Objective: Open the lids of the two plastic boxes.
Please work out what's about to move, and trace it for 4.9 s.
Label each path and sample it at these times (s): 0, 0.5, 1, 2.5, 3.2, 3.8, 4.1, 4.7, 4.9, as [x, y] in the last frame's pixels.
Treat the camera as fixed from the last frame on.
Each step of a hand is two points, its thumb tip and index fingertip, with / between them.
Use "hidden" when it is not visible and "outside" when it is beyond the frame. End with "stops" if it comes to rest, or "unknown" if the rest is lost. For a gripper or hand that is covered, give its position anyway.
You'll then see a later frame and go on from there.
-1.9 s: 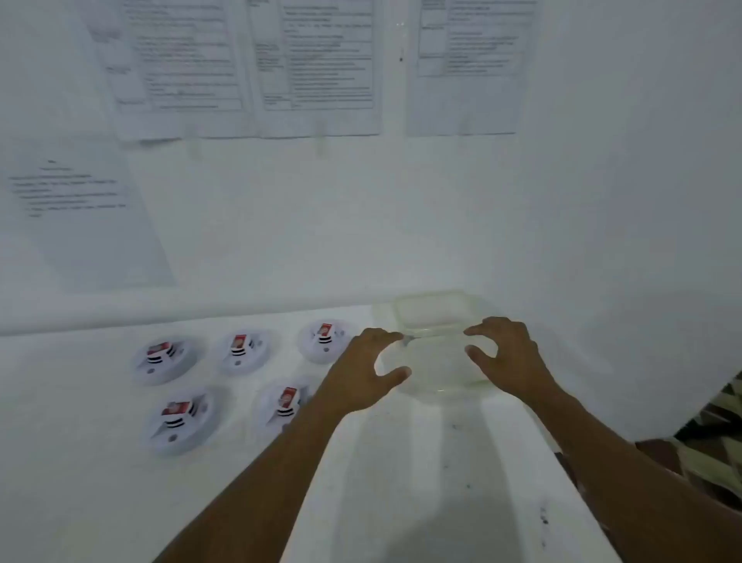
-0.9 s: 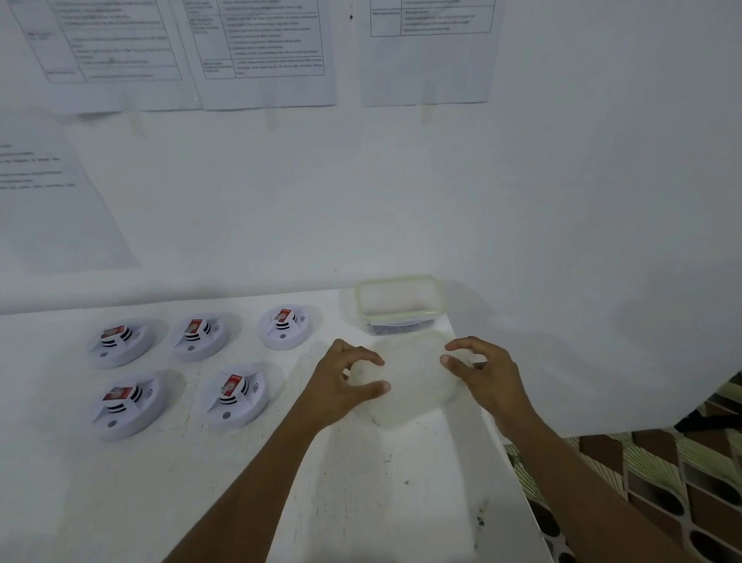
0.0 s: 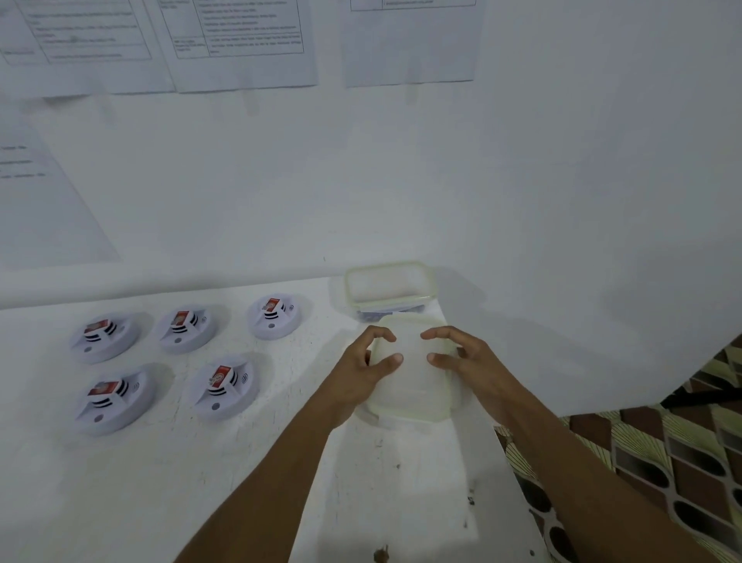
large clear plastic box: [412, 376] [393, 377] [393, 375] [406, 372] [342, 342] [402, 373] [397, 369] stops
large clear lid with green seal: [412, 366] [393, 367] [393, 362] [463, 361] [406, 384] [405, 387] [399, 383] stops
left hand: [403, 352]/[397, 340] [364, 352]/[363, 329] [339, 364]/[338, 342] [388, 415]/[371, 337] [323, 389]/[301, 316] [382, 408]/[350, 347] [363, 378]/[339, 329] [358, 279]/[353, 269] [362, 284]/[359, 272]
right hand: [424, 353]/[421, 336] [424, 359]/[430, 345] [456, 353]/[448, 352] [510, 367]/[507, 342] [451, 379]/[452, 353] [457, 367]/[452, 345] [452, 346]/[447, 333] [417, 276]/[415, 268] [412, 279]/[412, 270]

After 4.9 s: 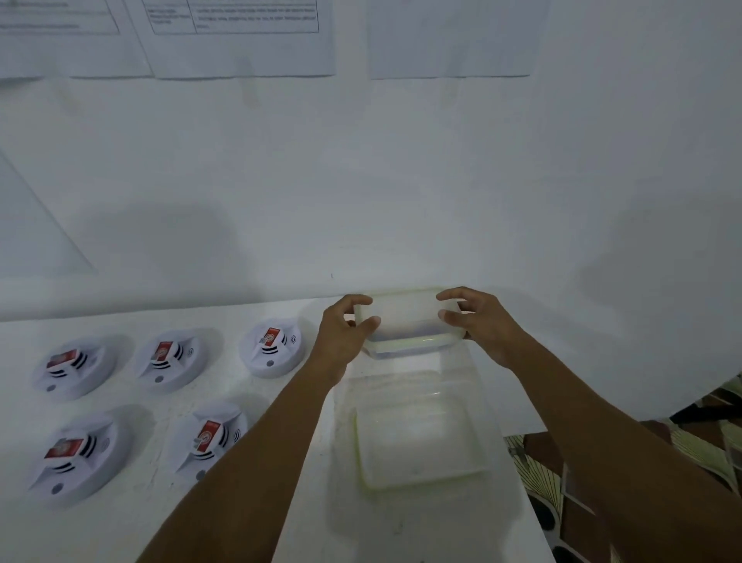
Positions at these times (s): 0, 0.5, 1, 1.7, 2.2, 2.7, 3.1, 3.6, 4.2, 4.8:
small clear box of batteries: [409, 331] [404, 325] [396, 330] [395, 328] [395, 335] [397, 337] [397, 337] [397, 337] [391, 332] [395, 326]
small clear lid with green seal: [409, 317] [404, 312] [396, 317] [395, 318] [394, 320] [392, 317] [391, 281] [407, 323] [481, 314] [409, 339]
left hand: [378, 317]/[374, 302] [384, 324]/[379, 301] [389, 312]/[379, 293] [395, 317]/[381, 301] [358, 325]/[345, 300] [342, 313]/[333, 296] [319, 266]/[320, 252] [361, 330]/[350, 299] [388, 353]/[358, 299] [385, 344]/[350, 285]
right hand: [437, 314]/[436, 301] [432, 299]/[438, 283] [407, 319]/[404, 301] [411, 302]/[403, 288] [424, 321]/[432, 298] [446, 305]/[443, 289] [479, 254]/[475, 236] [446, 316]/[440, 300] [528, 312]/[524, 298] [472, 299]/[457, 296]

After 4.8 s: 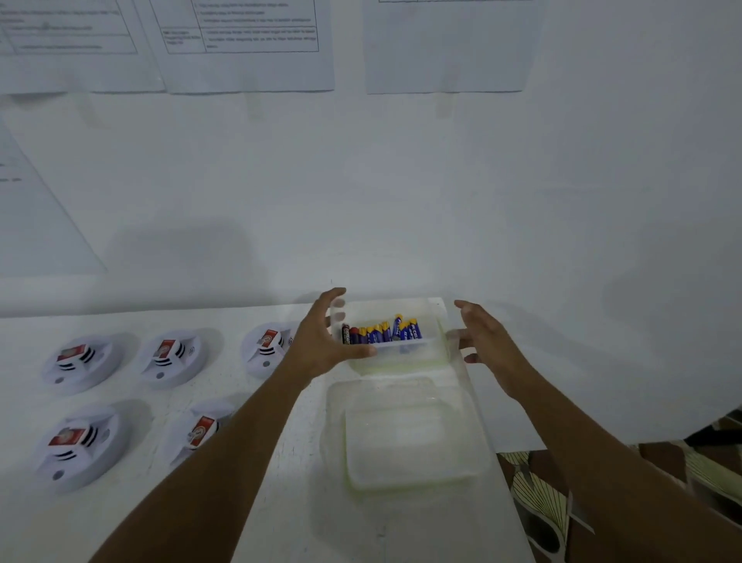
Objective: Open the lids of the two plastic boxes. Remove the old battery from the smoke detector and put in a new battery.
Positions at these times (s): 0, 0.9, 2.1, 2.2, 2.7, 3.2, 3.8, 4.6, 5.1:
white round smoke detector: [199, 433] [199, 433] [199, 433] [199, 433] [208, 437] [205, 432] [213, 433] [210, 415] [198, 417]
left hand: [377, 348]/[346, 290] [362, 342]/[344, 305] [329, 395]/[319, 356] [292, 402]/[281, 357] [200, 481]/[194, 416] [172, 460]/[179, 387] [213, 501]/[213, 388] [203, 477]/[201, 376] [200, 474]/[190, 383]
right hand: [464, 306]/[451, 303] [456, 330]/[450, 314] [447, 377]/[443, 353] [414, 382]/[410, 353] [268, 461]/[274, 425] [224, 452]/[226, 403] [216, 466]/[229, 404] [175, 445]/[213, 373] [180, 439]/[196, 365]

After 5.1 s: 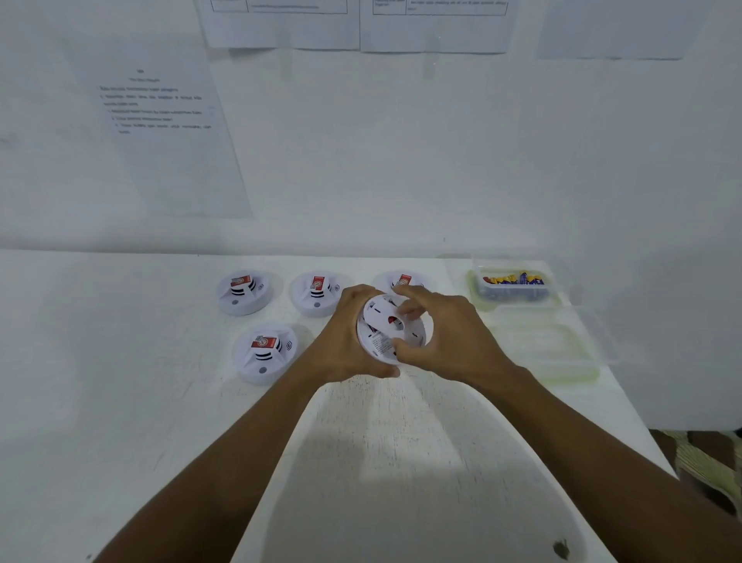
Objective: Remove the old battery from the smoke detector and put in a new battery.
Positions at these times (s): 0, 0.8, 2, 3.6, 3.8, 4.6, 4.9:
white round smoke detector: [391, 329] [360, 334] [498, 325] [483, 325] [476, 322] [474, 319] [471, 311]
white detector mounting plate: [394, 322] [416, 368] stops
red battery: hidden [352, 317] [502, 303] [511, 347] stops
red battery: hidden [355, 326] [501, 313] [477, 315] [470, 312] [470, 310] [468, 300]
left hand: [405, 369]/[398, 296] [367, 381]/[360, 300] [501, 364]/[501, 283] [489, 367]/[478, 285] [472, 365]/[478, 289] [495, 344]/[457, 290] [485, 332]/[475, 281]
right hand: [388, 341]/[392, 285] [418, 321]/[409, 303] [487, 309]/[515, 296] [517, 327]/[520, 332] [523, 302]/[520, 304] [489, 312]/[482, 302] [484, 296]/[490, 296]

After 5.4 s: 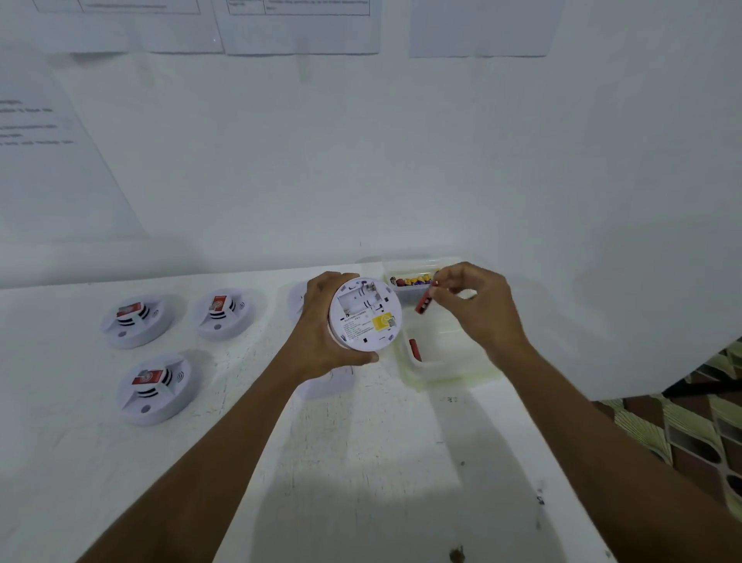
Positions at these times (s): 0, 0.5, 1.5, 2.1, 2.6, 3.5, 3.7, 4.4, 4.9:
white round smoke detector: [365, 315] [364, 308] [355, 283] [367, 287] [359, 289] [343, 278] [345, 277] [347, 293] [301, 320]
red battery: [427, 297] [425, 351] stops
blue battery with red end: hidden hidden hidden [376, 268] [358, 281] [341, 269] [343, 268] [344, 283] [295, 313]
black battery: hidden hidden hidden hidden hidden hidden [398, 284] [365, 256] [294, 300]
left hand: [380, 356]/[360, 280] [380, 348]/[359, 272] [368, 318]/[346, 253] [384, 315]/[363, 264] [373, 313]/[356, 271] [355, 314]/[338, 249] [357, 311]/[341, 250] [364, 327]/[344, 267] [319, 358]/[301, 275]
right hand: [431, 291]/[436, 285] [421, 340]/[425, 338] [402, 280]/[403, 275] [389, 258]/[388, 255] [375, 284]/[373, 271] [396, 285]/[398, 281] [398, 284]/[398, 282] [372, 248]/[371, 244] [299, 297]/[304, 283]

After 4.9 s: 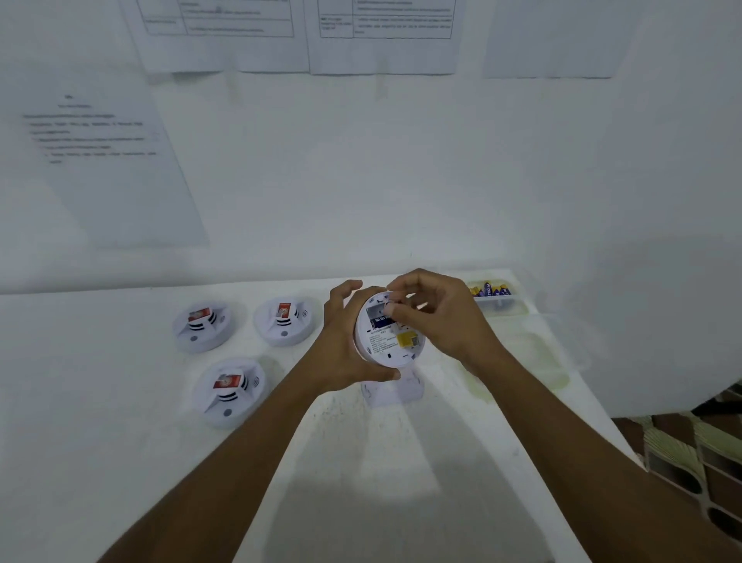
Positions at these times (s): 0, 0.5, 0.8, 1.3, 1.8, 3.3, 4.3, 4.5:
white round smoke detector: [390, 330] [367, 340] [362, 349] [331, 361] [333, 365] [366, 353] [355, 339] [359, 350]
white detector mounting plate: [392, 388] [392, 388] [392, 388] [391, 389] [409, 363] [370, 347] [367, 336] hidden
blue battery with red end: [384, 323] [367, 333] [356, 340] [329, 350] [330, 355] hidden hidden hidden
black battery: [381, 310] [365, 316] [360, 328] [325, 339] [326, 344] hidden hidden hidden
left hand: [409, 367]/[389, 286] [385, 382]/[369, 296] [381, 390]/[360, 300] [342, 407]/[328, 322] [346, 413]/[329, 328] [386, 392]/[364, 310] [384, 375]/[356, 306] [377, 362]/[356, 316]
right hand: [387, 307]/[391, 293] [345, 323]/[376, 288] [354, 319]/[379, 286] [388, 411]/[381, 362] [421, 346]/[434, 298] [354, 362]/[366, 325] [359, 328]/[366, 308] [375, 326]/[375, 310]

